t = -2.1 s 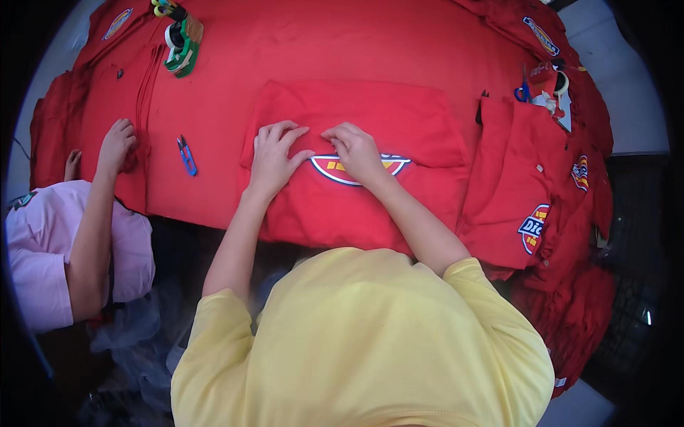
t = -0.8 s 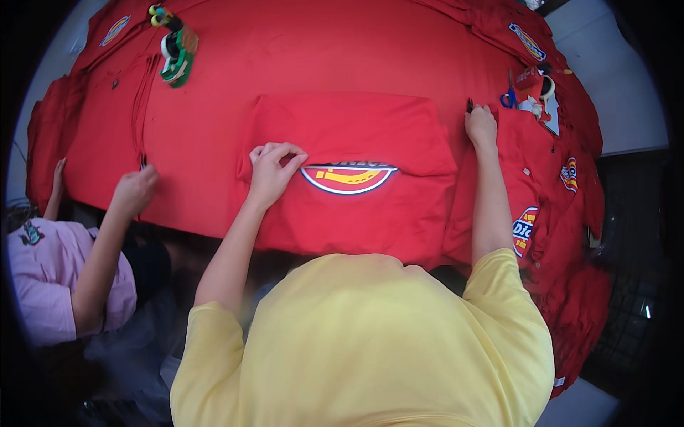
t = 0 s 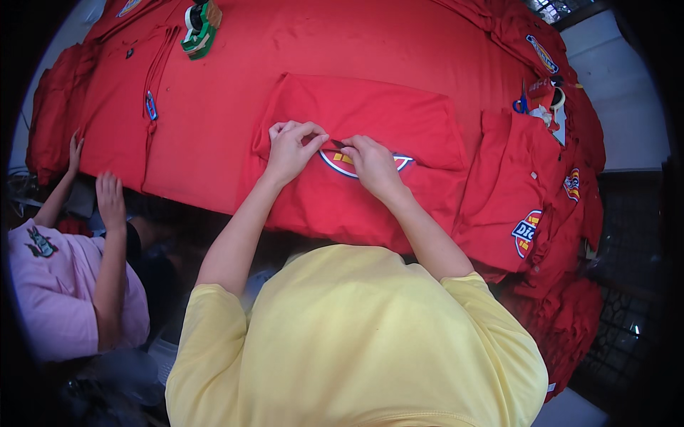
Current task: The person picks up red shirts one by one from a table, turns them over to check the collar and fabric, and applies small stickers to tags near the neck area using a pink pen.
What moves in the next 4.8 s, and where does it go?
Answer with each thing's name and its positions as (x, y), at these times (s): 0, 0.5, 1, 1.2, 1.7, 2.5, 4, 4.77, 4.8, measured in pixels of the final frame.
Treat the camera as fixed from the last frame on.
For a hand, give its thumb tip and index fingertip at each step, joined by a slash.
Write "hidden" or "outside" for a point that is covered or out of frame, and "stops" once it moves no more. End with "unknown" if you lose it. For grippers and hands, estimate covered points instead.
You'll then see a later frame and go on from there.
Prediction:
red Dickies tank top: (361, 160) (360, 158) (360, 158) (361, 159) (362, 162) (359, 147) (358, 151) (371, 152) (371, 153)
black thread snips: (340, 145) (332, 145) (343, 144) (338, 147) (437, 98) (498, 94) stops
left hand: (323, 138)/(319, 135) (322, 133)/(317, 134) (317, 138)/(315, 134) (317, 134)/(316, 130) (274, 163)/(271, 172) (282, 100)/(275, 90) (274, 157)/(284, 144) (266, 149)/(259, 150) (267, 148)/(261, 147)
right hand: (346, 149)/(349, 143) (339, 149)/(344, 146) (341, 151)/(347, 140) (337, 152)/(343, 144) (435, 105)/(438, 91) (378, 83)/(376, 75) (305, 163)/(308, 155) (462, 161)/(469, 158) (463, 166)/(469, 163)

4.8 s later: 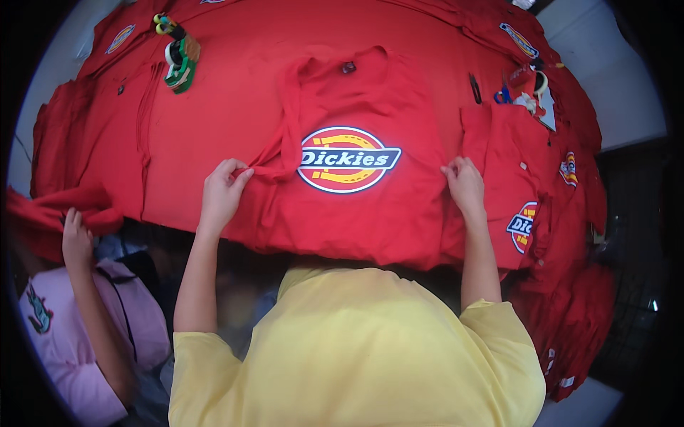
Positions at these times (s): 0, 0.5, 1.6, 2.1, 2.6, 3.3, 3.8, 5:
red Dickies tank top: (348, 165) (348, 175) (333, 185) (313, 67) (313, 62) (316, 90) (320, 129) (336, 137)
left hand: (248, 172)/(243, 171) (333, 193)/(316, 185) (185, 216)/(178, 196) (270, 123)/(256, 89) (202, 131)/(206, 116) (189, 152)/(185, 140) (119, 189)/(128, 176) (245, 181)/(254, 172)
right hand: (447, 166)/(453, 163) (387, 169)/(372, 161) (546, 194)/(540, 196) (407, 107)/(414, 90) (427, 133)/(432, 128) (430, 166)/(438, 150) (501, 243)/(491, 240) (424, 213)/(416, 202)

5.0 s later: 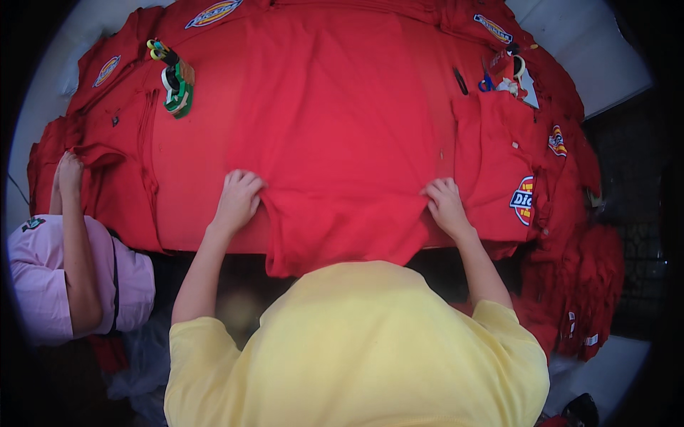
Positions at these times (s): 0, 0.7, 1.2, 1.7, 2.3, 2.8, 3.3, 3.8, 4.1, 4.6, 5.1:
red Dickies tank top: (342, 144) (333, 111) (326, 57) (308, 136) (330, 129) (330, 142) (330, 142) (335, 139) (329, 144) (332, 152) (328, 145)
left hand: (259, 197)/(266, 187) (237, 162)/(233, 160) (173, 77)/(177, 74) (110, 67)/(121, 54) (225, 192)/(217, 191) (211, 209)/(205, 195) (203, 202)/(200, 189) (312, 169)/(316, 145) (277, 194)/(274, 167) (204, 207)/(203, 208) (178, 196)/(185, 184)
right hand: (432, 204)/(423, 194) (437, 139)/(437, 132) (476, 68)/(470, 65) (516, 29)/(507, 21) (446, 166)/(454, 165) (449, 175)/(459, 167) (457, 176)/(459, 161) (352, 224)/(360, 185) (381, 221)/(390, 186) (446, 180)/(453, 177) (473, 151)/(463, 142)

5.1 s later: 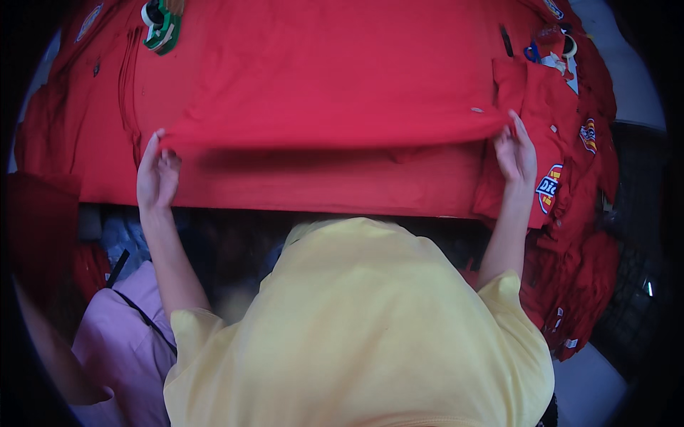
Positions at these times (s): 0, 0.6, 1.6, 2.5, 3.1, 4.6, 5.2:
red Dickies tank top: (342, 80) (335, 83) outside outside stops
red Dickies tank top: (588, 137) (588, 137) hidden (590, 150) (628, 171) (369, 156) (367, 73)
left hand: (161, 147)/(169, 131) (174, 125)/(183, 117) unknown
right hand: (513, 124)/(503, 109) (490, 114)/(477, 106) unknown

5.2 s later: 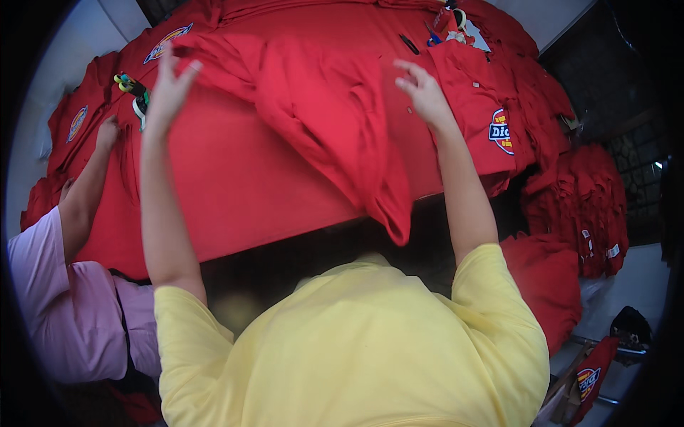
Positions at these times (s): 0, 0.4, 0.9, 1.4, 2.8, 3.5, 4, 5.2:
red Dickies tank top: (315, 112) (319, 110) (366, 177) (415, 303) (401, 255) (325, 160) (320, 157) (331, 149)
left hand: (203, 62)/(175, 51) (352, 180)/(336, 175) (362, 235)/(343, 220) (356, 306)/(352, 303) (182, 238)/(171, 197) (241, 97)/(252, 100) (227, 87)/(239, 89) (321, 154)/(327, 147)
right hand: (404, 83)/(403, 70) (371, 197)/(376, 183) (478, 242)/(475, 235) (534, 305)/(534, 299) (553, 166)/(535, 135) (382, 73)/(369, 79) (379, 57)/(366, 62) (347, 154)/(331, 148)

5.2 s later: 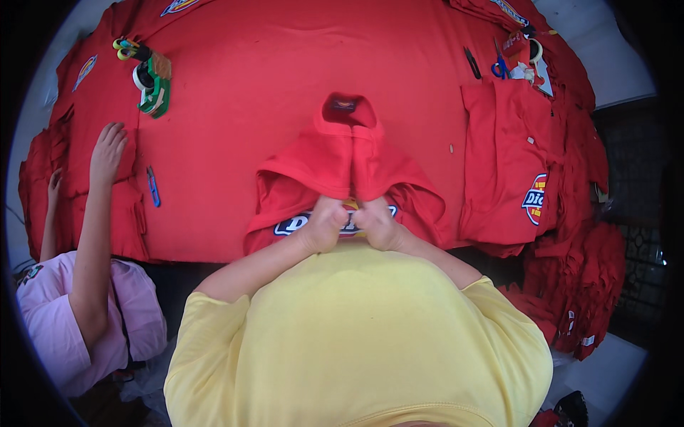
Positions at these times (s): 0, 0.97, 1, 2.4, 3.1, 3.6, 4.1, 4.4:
red Dickies tank top: (347, 187) (348, 205) (348, 202) (327, 146) (340, 153) (352, 155) stops
left hand: (333, 197)/(343, 178) (219, 175)/(230, 169) (204, 159)/(222, 151) (215, 181)/(213, 167) (286, 158)/(283, 143) (293, 148)/(281, 150) (366, 164)/(355, 156) (363, 171)/(355, 163)
right hand: (363, 200)/(348, 181) (485, 152)/(464, 142) (495, 140)/(474, 129) unknown

